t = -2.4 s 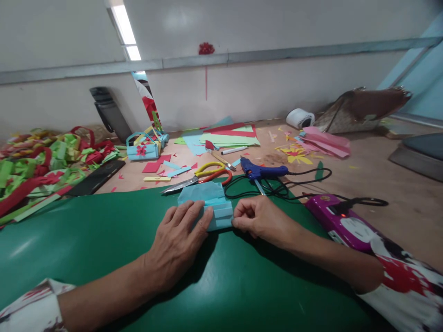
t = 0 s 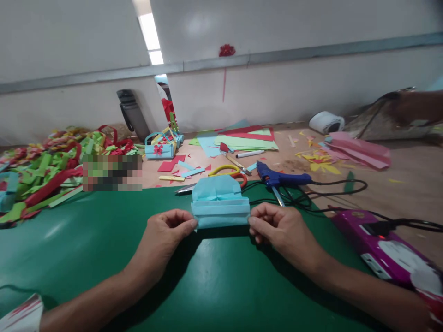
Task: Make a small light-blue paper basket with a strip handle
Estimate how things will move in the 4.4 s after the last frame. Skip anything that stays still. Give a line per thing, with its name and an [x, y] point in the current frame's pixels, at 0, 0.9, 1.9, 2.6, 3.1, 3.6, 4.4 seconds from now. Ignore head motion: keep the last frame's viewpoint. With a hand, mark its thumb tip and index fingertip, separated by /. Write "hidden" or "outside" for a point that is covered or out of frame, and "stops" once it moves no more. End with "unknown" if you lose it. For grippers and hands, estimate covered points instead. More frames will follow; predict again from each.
light-blue paper basket with strip handle: [221, 205] [223, 215] [219, 227] [217, 213] [220, 210] [219, 210] [219, 214]
left hand: [200, 221]/[193, 227] [196, 232]/[193, 241] [197, 244]/[197, 240] [201, 245]/[208, 237] [210, 241]/[205, 249] [206, 239]/[201, 249] [208, 235]/[207, 242]
right hand: [248, 219]/[252, 226] [251, 232]/[259, 229] [233, 249]/[225, 253] [223, 239]/[216, 239] [229, 240]/[219, 241] [229, 246]/[217, 249] [240, 224]/[228, 226]

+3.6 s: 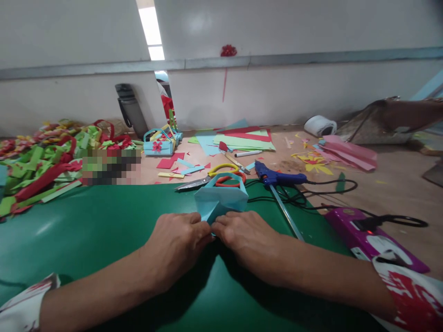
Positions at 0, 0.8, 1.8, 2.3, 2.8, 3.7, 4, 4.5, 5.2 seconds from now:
light-blue paper basket with strip handle: [219, 207] [221, 210] [224, 209] [224, 216] [229, 218] [235, 226] [237, 222] [242, 227] [248, 237]
left hand: [208, 235]/[203, 243] [210, 230]/[208, 238] [204, 224]/[199, 203] [203, 216]/[210, 206] [206, 213]/[213, 211] [217, 212]/[220, 191] [234, 215]/[241, 206] [240, 208]/[251, 214] [245, 216]/[255, 212]
right hand: [229, 240]/[218, 244] [242, 219]/[230, 221] [249, 213]/[247, 204] [247, 213]/[245, 211] [243, 210]/[236, 192] [245, 207]/[238, 209] [244, 202]/[240, 211] [246, 196]/[241, 204] [249, 196]/[241, 203]

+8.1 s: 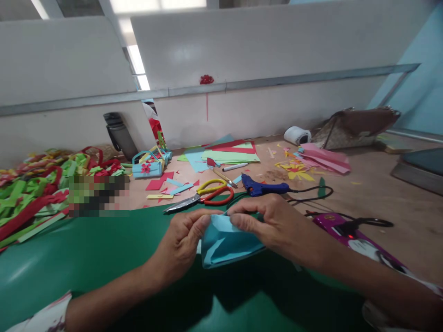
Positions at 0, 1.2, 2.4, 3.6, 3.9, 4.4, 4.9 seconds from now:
light-blue paper basket with strip handle: [230, 243] [229, 228] [224, 219] [239, 229] [239, 234] [241, 247] [245, 247]
left hand: [214, 216]/[225, 218] [211, 206]/[212, 209] [203, 205]/[205, 201] [241, 220]/[239, 199] [232, 217]/[249, 214] [231, 214]/[239, 213] [236, 214]/[255, 211]
right hand: [233, 215]/[232, 232] [249, 189]/[243, 191] [258, 204]/[251, 198] [255, 210]/[241, 216] [250, 209]/[244, 220] [250, 210]/[240, 216] [253, 210]/[246, 214]

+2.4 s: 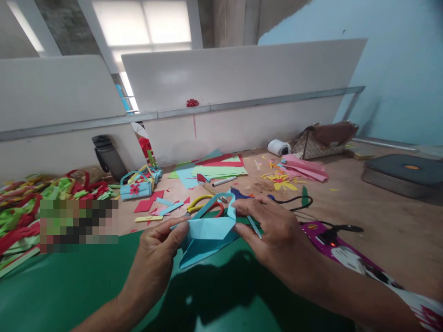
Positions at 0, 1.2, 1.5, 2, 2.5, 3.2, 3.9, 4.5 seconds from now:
light-blue paper basket with strip handle: [209, 238] [223, 248] [223, 253] [224, 268] [228, 267] [227, 253] [215, 232] [214, 236]
left hand: [188, 225]/[191, 220] [223, 239]/[221, 217] [217, 236]/[232, 231] [215, 232]/[222, 231] [218, 232]/[235, 228] [215, 233]/[237, 234] [193, 222]/[193, 199] [196, 222]/[199, 214]
right hand: [239, 220]/[232, 214] [237, 226]/[225, 234] [233, 226]/[228, 237] [232, 227]/[223, 234] [234, 227]/[227, 232] [236, 219]/[219, 223] [235, 211]/[232, 221] [236, 214]/[229, 222]

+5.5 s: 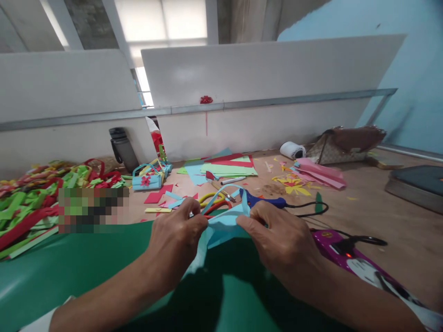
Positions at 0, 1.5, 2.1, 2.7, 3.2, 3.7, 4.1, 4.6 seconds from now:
light-blue paper basket with strip handle: [223, 230] [223, 243] [222, 250] [223, 253] [224, 262] stops
left hand: [199, 219]/[203, 231] [213, 229]/[213, 238] [219, 234]/[215, 240] [220, 232]/[214, 247] [218, 235]/[216, 251] [220, 240]/[220, 254] [220, 237]/[219, 250] [220, 241]/[219, 255]
right hand: [250, 221]/[240, 226] [249, 227]/[244, 240] [231, 232]/[231, 236] [231, 234]/[230, 240] [236, 238]/[238, 252] [235, 239]/[236, 254] [240, 237]/[237, 250] [235, 239]/[237, 254]

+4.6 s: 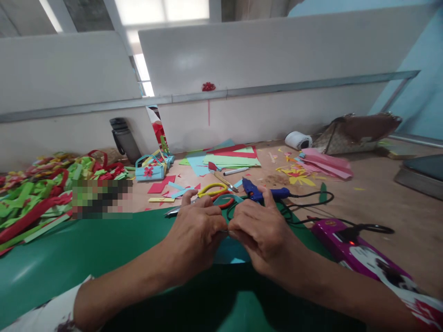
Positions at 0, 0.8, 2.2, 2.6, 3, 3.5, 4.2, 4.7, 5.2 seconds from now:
light-blue paper basket with strip handle: [229, 248] [231, 240] [231, 240] [231, 240] [230, 238] [233, 240] [235, 243] [237, 235] [235, 241]
left hand: [223, 228]/[223, 242] [219, 222]/[213, 239] [216, 225]/[218, 238] [216, 223]/[218, 237] [217, 223]/[218, 236] [225, 221]/[233, 231] [219, 221]/[227, 232] [225, 220]/[207, 175] [234, 225]/[235, 228]
right hand: [239, 227]/[240, 241] [258, 219]/[248, 230] [248, 222]/[242, 230] [249, 222]/[242, 231] [244, 229]/[235, 231] [250, 222]/[239, 231] [255, 224]/[243, 232] [249, 213]/[248, 225] [241, 219]/[241, 230]

